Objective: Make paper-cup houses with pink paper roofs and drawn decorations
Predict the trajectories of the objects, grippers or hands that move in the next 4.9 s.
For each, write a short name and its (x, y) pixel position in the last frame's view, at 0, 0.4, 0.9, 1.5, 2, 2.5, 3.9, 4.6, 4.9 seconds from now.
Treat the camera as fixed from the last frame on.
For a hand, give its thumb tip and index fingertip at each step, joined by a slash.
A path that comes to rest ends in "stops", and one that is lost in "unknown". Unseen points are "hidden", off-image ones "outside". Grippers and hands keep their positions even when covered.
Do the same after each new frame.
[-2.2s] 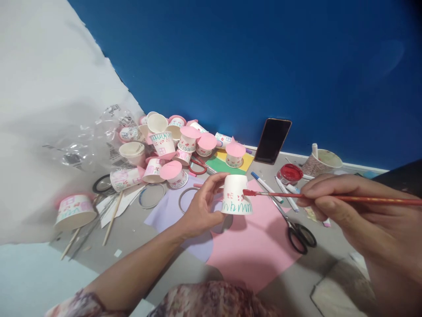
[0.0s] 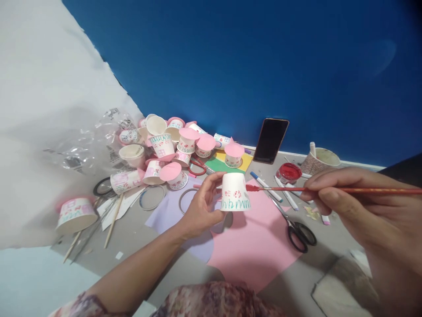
red paintbrush: (338, 190) (339, 194) (337, 195) (340, 200) (350, 198) (354, 202) (358, 204) stops
left hand: (233, 212)/(226, 176) (234, 210)/(225, 176) (234, 214)/(226, 177) (236, 214)/(228, 178) (237, 215)/(229, 179) (238, 217)/(230, 178) stops
right hand: (314, 186)/(311, 192) (313, 189)/(311, 195) (308, 194)/(306, 202) (308, 198)/(307, 206) (314, 195)/(312, 202) (309, 199)/(309, 205) (315, 202)/(312, 209) (319, 203)/(321, 209) (319, 203)/(319, 210)

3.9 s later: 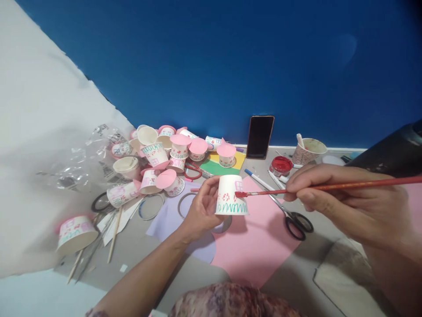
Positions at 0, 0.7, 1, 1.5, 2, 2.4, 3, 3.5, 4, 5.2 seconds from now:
white paper cup with drawn windows and grass: (231, 195) (231, 195) (230, 194) (229, 196) (224, 190) (228, 193) (233, 189) (227, 188) (230, 191) (232, 196)
red paintbrush: (330, 188) (328, 188) (329, 189) (334, 184) (334, 181) (279, 207) (296, 168) (305, 169) (308, 172) (316, 180)
left hand: (234, 215)/(223, 179) (235, 215)/(224, 179) (235, 215)/(224, 179) (232, 218)/(223, 179) (229, 216)/(216, 175) (235, 222)/(222, 178) (232, 212)/(227, 171) (226, 208)/(218, 173) (228, 213)/(220, 175) (229, 217)/(223, 178)
right hand: (295, 191)/(293, 197) (300, 192)/(300, 196) (298, 191)/(299, 197) (305, 185)/(303, 189) (308, 179)/(306, 185) (249, 226)/(247, 172) (282, 183)/(272, 157) (286, 170)/(284, 171) (288, 169)/(283, 177) (286, 182)/(280, 187)

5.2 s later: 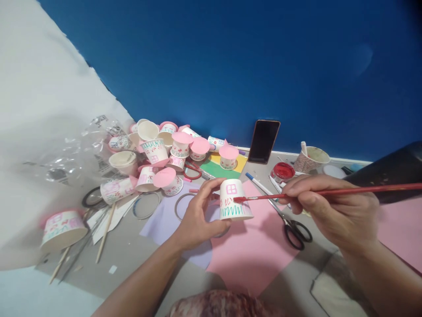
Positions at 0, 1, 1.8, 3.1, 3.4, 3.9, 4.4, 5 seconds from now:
red paintbrush: (330, 193) (329, 192) (331, 194) (341, 189) (340, 194) (339, 193) (343, 192) (339, 190)
right hand: (296, 191)/(289, 196) (298, 190)/(292, 197) (295, 193)/(290, 203) (304, 188)/(299, 199) (303, 192)/(299, 203) (302, 193)/(299, 204) (315, 187)/(310, 204) (304, 190)/(300, 204)

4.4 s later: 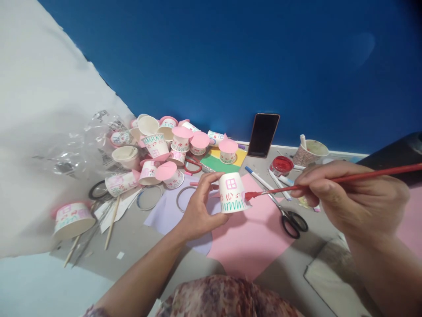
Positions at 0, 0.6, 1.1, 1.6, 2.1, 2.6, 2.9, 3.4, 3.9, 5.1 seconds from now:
white paper cup with drawn windows and grass: (233, 193) (236, 197) (236, 197) (236, 197) (236, 197) (237, 199) (237, 199) (237, 199) (238, 199) (226, 186)
red paintbrush: (334, 180) (329, 180) (329, 179) (331, 177) (330, 177) (331, 175) (331, 176) (335, 171) (339, 169) (307, 130)
left hand: (229, 213)/(225, 176) (231, 214)/(229, 178) (232, 215)/(229, 178) (231, 215)/(229, 178) (230, 216)/(231, 179) (229, 216)/(232, 181) (230, 216)/(232, 180) (231, 216)/(232, 180) (230, 216)/(232, 179) (227, 189)/(215, 173)
right hand: (308, 177)/(302, 193) (297, 180)/(293, 193) (296, 178)/(293, 191) (303, 174)/(297, 186) (301, 176)/(295, 193) (298, 175)/(294, 188) (295, 175)/(292, 188) (303, 168)/(300, 183) (313, 162)/(305, 180) (288, 142)/(290, 149)

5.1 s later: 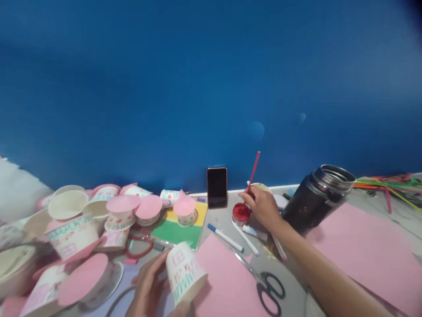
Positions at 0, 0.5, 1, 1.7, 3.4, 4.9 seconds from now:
white paper cup with drawn windows and grass: (185, 273) (180, 270) (175, 266) (183, 269) (207, 294) (187, 256)
red paintbrush: (251, 180) (242, 177) stops
white marker with green tip: (227, 239) (227, 239) (227, 239) (229, 238) (242, 238) (248, 234)
blue marker cap: (212, 227) (212, 227) (212, 227) (212, 227) (153, 236) hidden
right hand: (241, 193)/(245, 199) (258, 185)/(257, 191) unknown

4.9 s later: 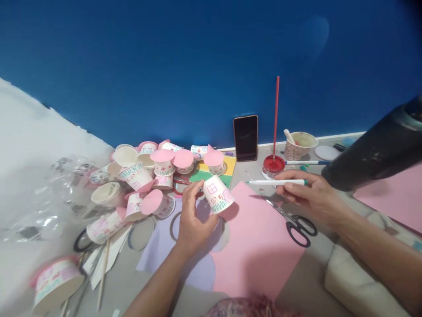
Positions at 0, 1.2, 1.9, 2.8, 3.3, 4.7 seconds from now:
white paper cup with drawn windows and grass: (218, 195) (212, 212) stops
white marker with green tip: (278, 182) (299, 200) (246, 214) (244, 216) (249, 211) (252, 215)
left hand: (213, 209)/(203, 182) (216, 223)/(205, 191) (218, 225)/(202, 196) (218, 227)/(204, 196) (217, 226)/(206, 197) (211, 226)/(202, 196)
right hand: (282, 184)/(277, 180) (273, 187)/(271, 188) (235, 213)/(234, 217) (234, 214)/(232, 220) (238, 209)/(236, 217) (242, 209)/(239, 224)

